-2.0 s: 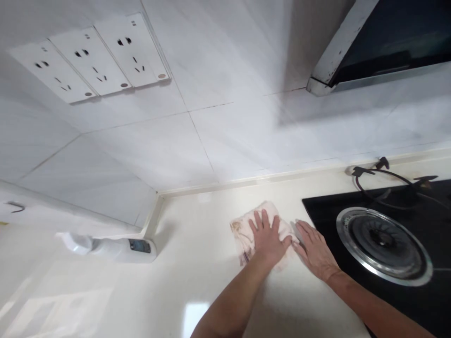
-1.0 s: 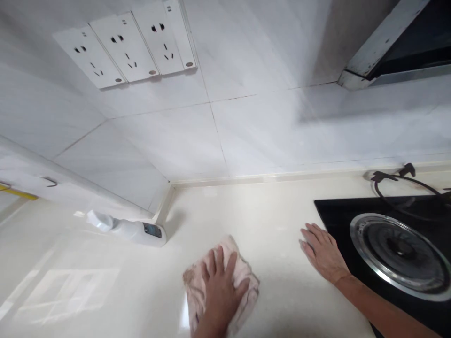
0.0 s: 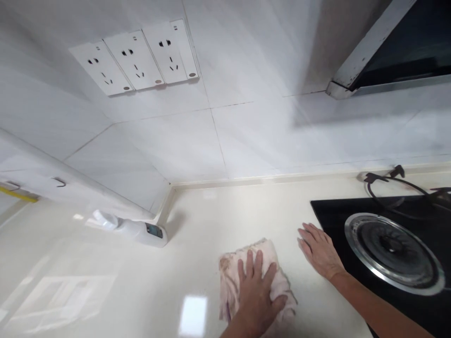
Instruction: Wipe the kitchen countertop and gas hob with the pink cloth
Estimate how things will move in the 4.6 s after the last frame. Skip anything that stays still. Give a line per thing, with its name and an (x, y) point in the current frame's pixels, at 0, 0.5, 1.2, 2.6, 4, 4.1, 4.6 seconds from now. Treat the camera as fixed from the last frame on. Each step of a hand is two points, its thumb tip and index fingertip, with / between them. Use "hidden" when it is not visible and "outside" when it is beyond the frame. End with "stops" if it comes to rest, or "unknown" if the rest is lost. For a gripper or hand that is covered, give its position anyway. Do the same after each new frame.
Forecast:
pink cloth: (254, 282) (203, 275) (206, 278) (225, 320) outside (278, 336) outside
left hand: (280, 299)/(274, 266) (221, 262)/(212, 245) (223, 264)/(213, 248) (187, 322)/(183, 303) (184, 331)/(178, 313) (185, 330)/(178, 312) outside/(174, 316)
right hand: (301, 241)/(298, 232) (302, 242)/(299, 233) (303, 243)/(299, 232) (305, 244)/(300, 232) outside outside outside

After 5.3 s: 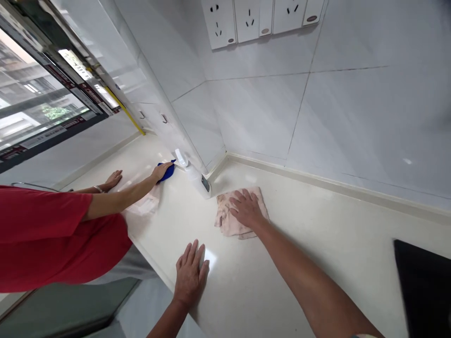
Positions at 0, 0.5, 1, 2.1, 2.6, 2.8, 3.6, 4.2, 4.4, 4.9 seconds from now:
pink cloth: (240, 212) (303, 247) (293, 314) (344, 296) outside outside (350, 248) (269, 319) (262, 304) (323, 235)
left hand: (204, 261)/(204, 246) (204, 259)/(203, 244) (204, 258)/(203, 243) (204, 255)/(203, 241) (239, 262)/(240, 245) (238, 263)/(239, 246) (239, 264)/(240, 247) (238, 262)/(239, 246) (232, 261)/(238, 247) (234, 260)/(239, 247)
right hand: (231, 209)/(231, 200) (293, 240)/(291, 226) outside/(268, 303) (332, 287)/(329, 267) outside outside/(329, 313) (341, 246)/(344, 231) outside/(253, 306) (249, 326)/(242, 287) (316, 233)/(314, 219)

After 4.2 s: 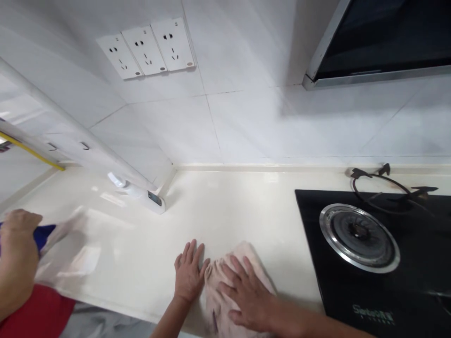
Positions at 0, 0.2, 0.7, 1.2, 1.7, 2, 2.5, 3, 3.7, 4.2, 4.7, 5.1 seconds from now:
pink cloth: (236, 290) (228, 282) (262, 208) (286, 268) (306, 267) (295, 230) (288, 203) (306, 281) (284, 203) (224, 232) (268, 256) (281, 200)
right hand: (229, 320)/(218, 285) (217, 302)/(207, 276) (254, 208)/(253, 199) (285, 267)/(275, 261) (299, 268)/(295, 254) (286, 229)/(284, 218) (284, 201)/(282, 194) (296, 295)/(295, 268) (273, 203)/(278, 193) (214, 240)/(215, 223) (261, 264)/(258, 252) (275, 197)/(277, 193)

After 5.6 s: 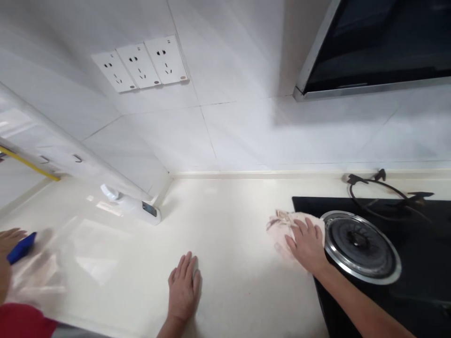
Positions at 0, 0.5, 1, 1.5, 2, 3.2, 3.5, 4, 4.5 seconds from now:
pink cloth: (295, 236) (317, 308) (293, 225) (259, 210) (220, 263) (290, 300) (279, 252) (223, 249) (270, 272)
right hand: (289, 235)/(291, 229) (312, 320)/(311, 305) (285, 221)/(285, 211) (247, 213)/(252, 201) (208, 274)/(207, 255) (288, 315)/(282, 292) (272, 254)/(268, 236) (209, 261)/(214, 239) (267, 279)/(260, 265)

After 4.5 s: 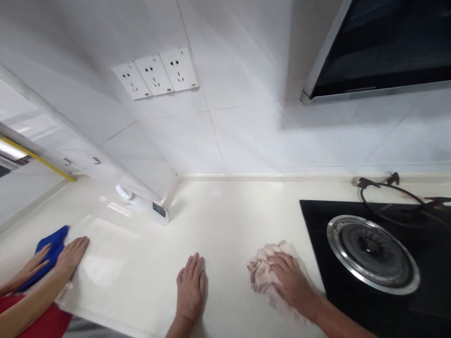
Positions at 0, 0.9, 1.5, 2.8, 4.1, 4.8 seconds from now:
pink cloth: (277, 275) (311, 247) (303, 216) (267, 210) (297, 264) (273, 269)
right hand: (274, 283)/(267, 268) (302, 243)/(301, 231) (295, 213)/(297, 205) (254, 212)/(260, 200) (291, 267)/(291, 254) (264, 274)/(262, 255)

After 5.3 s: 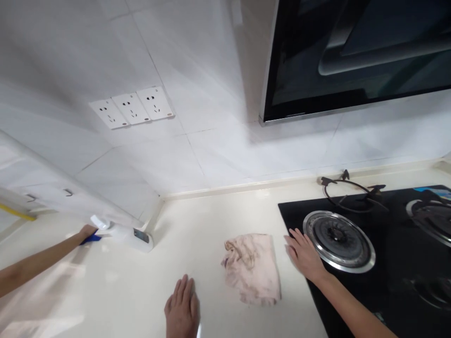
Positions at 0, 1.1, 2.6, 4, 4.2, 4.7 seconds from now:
pink cloth: (252, 269) (253, 262) (239, 228) (194, 268) (201, 246) (258, 251)
left hand: (191, 297)/(193, 280) (275, 285)/(268, 250) (255, 230)/(249, 217) (204, 262)/(197, 249) (217, 240)/(210, 230) (277, 264)/(273, 242)

